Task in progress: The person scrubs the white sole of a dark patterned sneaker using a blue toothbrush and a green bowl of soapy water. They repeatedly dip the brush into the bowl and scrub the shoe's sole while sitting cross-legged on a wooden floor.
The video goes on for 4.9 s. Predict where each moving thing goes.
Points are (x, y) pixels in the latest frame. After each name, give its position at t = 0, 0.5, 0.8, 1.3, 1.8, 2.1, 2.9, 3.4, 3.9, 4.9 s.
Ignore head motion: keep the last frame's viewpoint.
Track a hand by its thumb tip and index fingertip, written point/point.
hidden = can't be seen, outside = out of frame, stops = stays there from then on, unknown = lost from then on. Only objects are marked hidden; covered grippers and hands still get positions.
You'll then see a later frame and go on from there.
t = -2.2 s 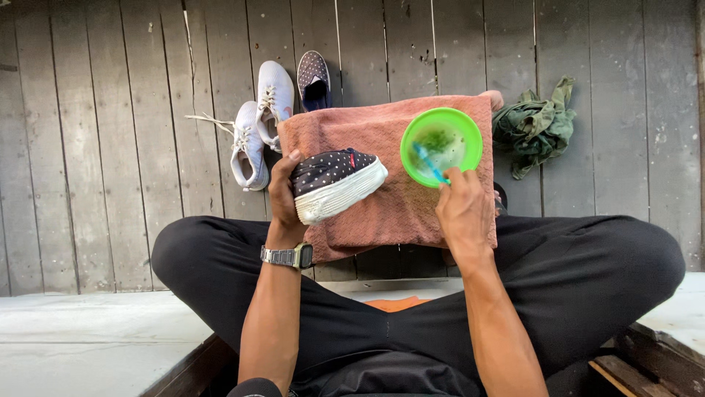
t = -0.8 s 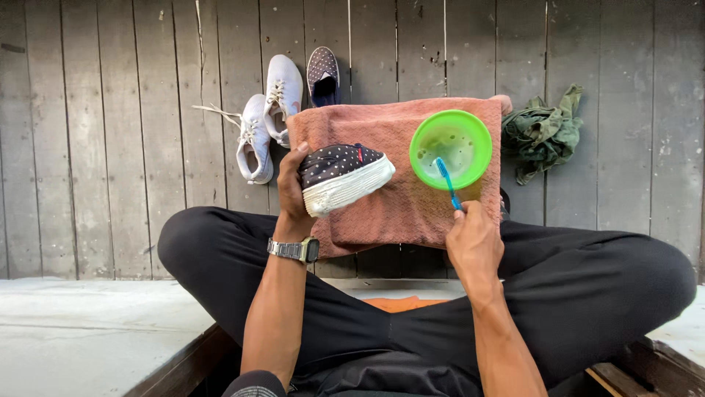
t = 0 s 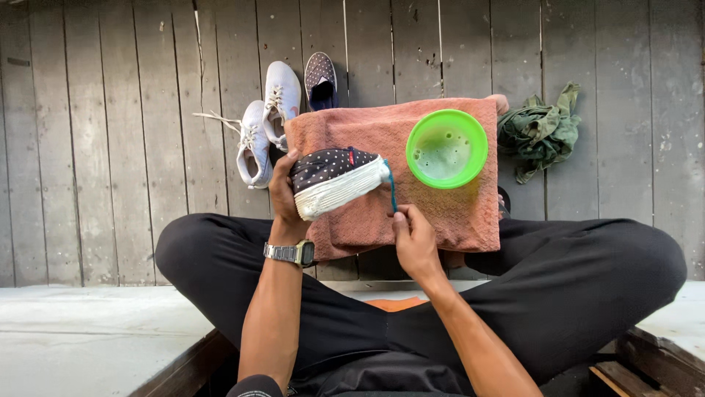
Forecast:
blue toothbrush: (393, 191) (389, 200) (394, 193) (390, 195) (382, 200) (383, 197) (400, 182) (390, 187) (395, 186) (395, 197)
left hand: (294, 149)/(296, 171) (303, 154)/(308, 171) (301, 157)/(307, 174) (302, 153)/(303, 170) (297, 153)/(297, 172) (301, 151)/(298, 172) (291, 144)/(304, 157) (294, 143)/(306, 159) (278, 140)/(287, 156) (306, 150)/(313, 164)
right hand: (401, 212)/(391, 214) (400, 224)/(392, 220) (406, 218)/(400, 214) (401, 217)/(392, 216) (396, 221)/(386, 218) (393, 220)/(386, 218) (411, 203)/(404, 203) (401, 210)/(393, 209) (404, 209)/(396, 210) (408, 220)/(400, 219)

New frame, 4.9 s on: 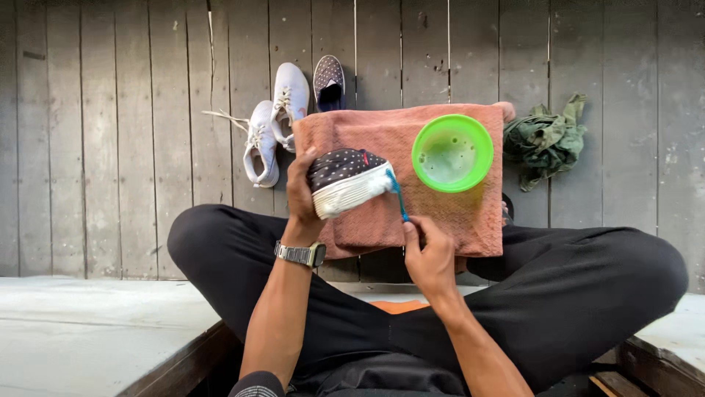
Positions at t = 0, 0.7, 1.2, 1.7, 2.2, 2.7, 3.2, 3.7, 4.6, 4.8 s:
blue toothbrush: (400, 198) (393, 211) (396, 207) (387, 216) (381, 216) (396, 215) (388, 216) (381, 221) (385, 221) (389, 217)
left hand: (315, 149)/(321, 162) (331, 154)/(335, 175) (327, 152)/(323, 183) (328, 152)/(323, 183) (330, 152)/(326, 183) (329, 152)/(325, 183) (329, 153)/(329, 182) (329, 153)/(331, 181) (333, 155)/(339, 175) (331, 155)/(331, 183)
right hand: (413, 221)/(405, 220) (407, 235)/(397, 233) (407, 237)/(406, 230) (403, 245)/(403, 231) (399, 244)/(399, 229) (408, 237)/(411, 227) (402, 238)/(402, 226) (395, 242)/(397, 230) (398, 238)/(395, 230) (407, 236)/(407, 227)

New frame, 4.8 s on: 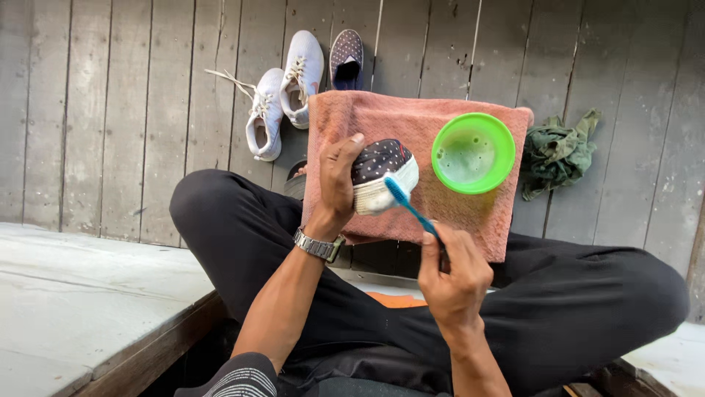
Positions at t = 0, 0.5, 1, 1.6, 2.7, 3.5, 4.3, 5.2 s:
dark polka-dot sneaker with white sole: (382, 175) (383, 174) (384, 174) (387, 177) (379, 167) (378, 166) (365, 175) (362, 168)
blue toothbrush: (414, 212) (417, 219) (418, 215) (416, 217) (430, 215) (417, 200) (401, 202) (404, 191)
left hand: (362, 136)/(357, 167) (362, 136)/(354, 166) (364, 135)/(354, 166) (367, 137)/(359, 170) (352, 129)/(357, 152) (350, 131)/(360, 148) (349, 176)/(322, 140) (317, 129)/(319, 147)
right hand: (430, 234)/(432, 224) (429, 240)/(428, 229) (435, 236)/(433, 226) (436, 235)/(433, 223) (442, 230)/(437, 222) (432, 222)/(425, 212) (410, 225)/(398, 226) (408, 216)/(399, 219)

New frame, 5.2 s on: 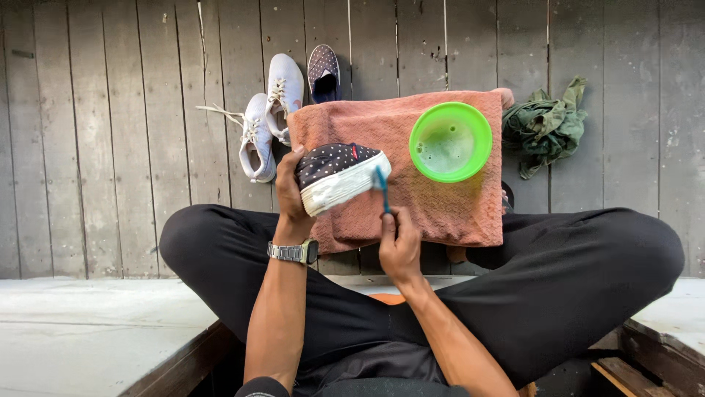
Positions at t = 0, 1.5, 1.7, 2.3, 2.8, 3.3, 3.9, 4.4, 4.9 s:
blue toothbrush: (384, 192) (391, 181) (389, 180) (391, 180) (389, 180) (391, 179) (370, 199) (378, 191) (382, 195)
left hand: (291, 147)/(296, 164) (291, 138)/(304, 148) (286, 136)/(295, 151) (284, 138)/(293, 154) (283, 144)/(291, 159) (294, 141)/(312, 148) (299, 150)/(315, 156) (298, 149)/(323, 162) (309, 151)/(328, 163)
right hand: (392, 215)/(384, 219) (391, 206)/(381, 210) (392, 204)/(382, 208) (394, 202)/(384, 206) (392, 203)/(384, 207) (390, 204)/(380, 209) (375, 218)/(364, 221) (382, 213)/(371, 214) (381, 218)/(370, 219)

